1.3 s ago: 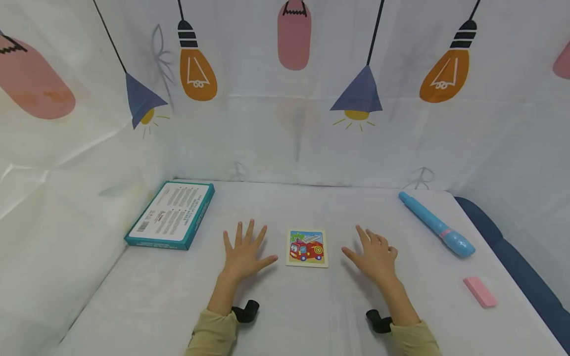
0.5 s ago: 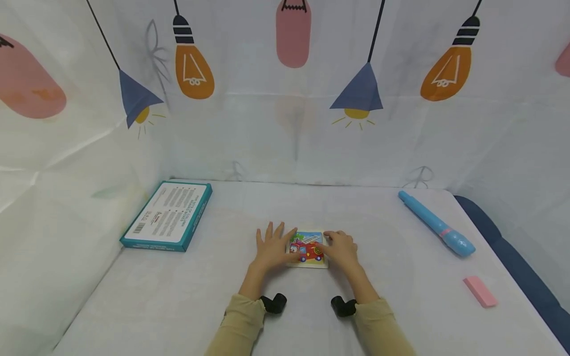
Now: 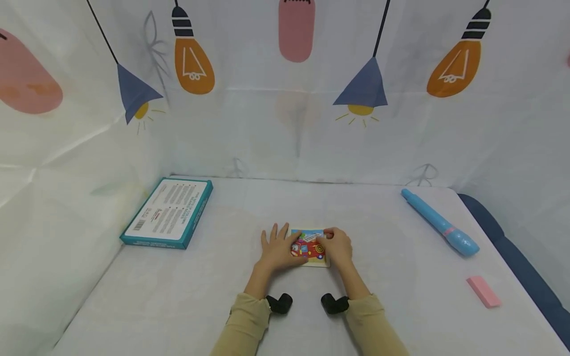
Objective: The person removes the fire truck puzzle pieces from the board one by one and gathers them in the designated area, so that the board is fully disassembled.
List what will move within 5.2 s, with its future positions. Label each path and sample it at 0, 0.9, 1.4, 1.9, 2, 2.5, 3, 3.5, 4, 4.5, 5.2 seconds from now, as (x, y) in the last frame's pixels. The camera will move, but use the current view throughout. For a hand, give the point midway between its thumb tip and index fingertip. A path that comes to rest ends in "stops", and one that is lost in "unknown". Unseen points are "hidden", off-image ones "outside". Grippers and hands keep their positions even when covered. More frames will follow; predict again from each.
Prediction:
blue sky and ladder corner puzzle piece: (318, 234) (329, 228) (349, 229) (367, 230) (371, 231) (388, 229) (396, 231) (402, 231) (406, 233) stops
right hand: (322, 238) (334, 233) (355, 234) (375, 233) (379, 233) (396, 233) (406, 235) (412, 236) (417, 241) (415, 233) (373, 228)

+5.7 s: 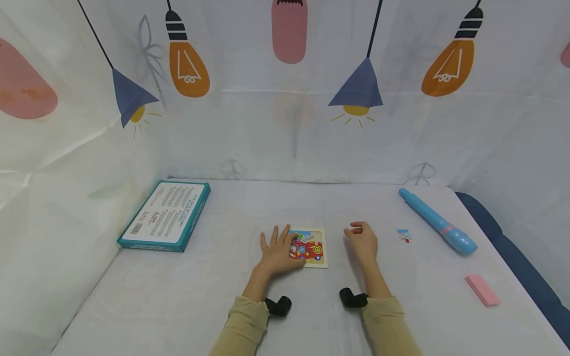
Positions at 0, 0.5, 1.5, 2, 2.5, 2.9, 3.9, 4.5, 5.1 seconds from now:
sky, leaves and ladder edge puzzle piece: (305, 235) (305, 235) (305, 235) (305, 235) (305, 235) (306, 234) (336, 225) (359, 226) (378, 228)
right hand: (352, 229) (340, 230) (322, 232) (316, 234) (312, 241) (310, 240) (344, 225) (368, 227) (390, 228)

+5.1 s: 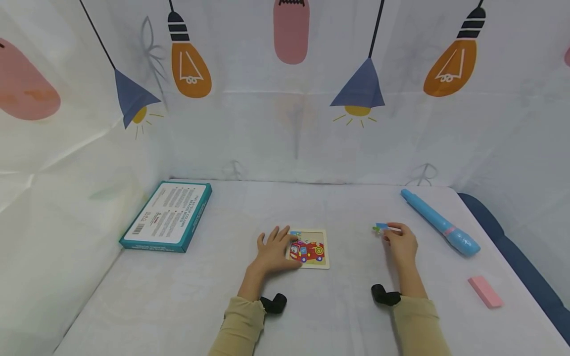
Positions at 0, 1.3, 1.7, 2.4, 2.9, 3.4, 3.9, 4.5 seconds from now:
sky, leaves and ladder edge puzzle piece: (380, 228) (392, 233) stops
left hand: (300, 254) (299, 252) (298, 251) (297, 250) (297, 249) (296, 249) (296, 247) (294, 243)
right hand: (392, 229) (406, 230) (387, 223) (359, 224) (348, 226) (331, 228) (304, 241) (297, 240)

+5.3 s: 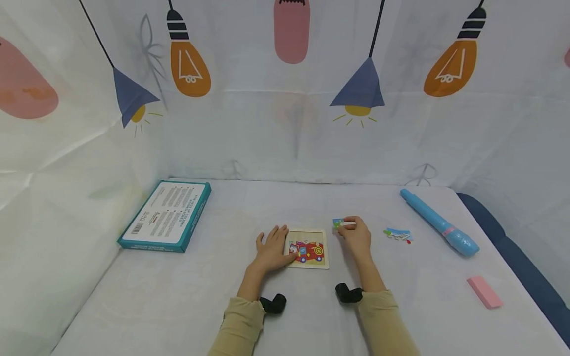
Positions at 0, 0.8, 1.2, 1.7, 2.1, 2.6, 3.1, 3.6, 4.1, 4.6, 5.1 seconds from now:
green tree corner puzzle piece: (338, 223) (368, 228) (374, 230) stops
red puzzle piece with yellow hose reel: (317, 249) (317, 249) (317, 249) (317, 249) (317, 249) (317, 249) (317, 249) (317, 249) (317, 248) (318, 245) (338, 232)
right hand: (344, 226) (377, 231) (383, 233) (385, 236) (376, 230) (359, 233) (338, 238) (322, 252) (322, 251) (322, 247) (342, 233)

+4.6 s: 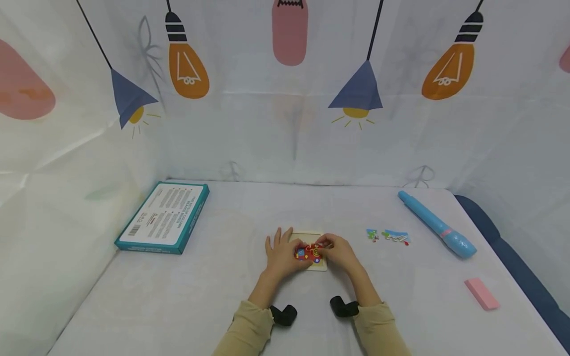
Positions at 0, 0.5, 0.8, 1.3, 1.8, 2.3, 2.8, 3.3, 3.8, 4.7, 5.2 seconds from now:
red puzzle piece with yellow hose reel: (316, 246) (336, 233) (347, 233) (363, 237) (382, 240) (398, 245) (404, 247) (406, 247) (407, 247) (406, 248) hidden
right hand: (320, 249) (340, 235) (351, 234) (371, 237) (393, 241) (409, 248) (416, 250) (418, 249) (419, 248) (419, 248) (410, 246)

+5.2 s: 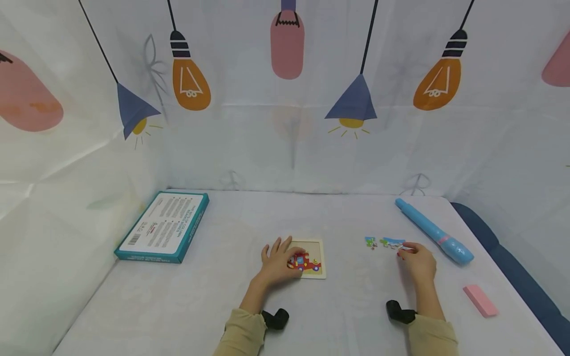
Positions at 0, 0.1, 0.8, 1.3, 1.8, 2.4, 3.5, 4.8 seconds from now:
red puzzle piece with blue window: (302, 259) (302, 259) (302, 259) (302, 259) (302, 259) (302, 259) (303, 257) (363, 249)
right hand: (408, 252) (405, 252) (389, 250) (373, 250) (356, 248) (332, 248) (303, 257) (365, 249)

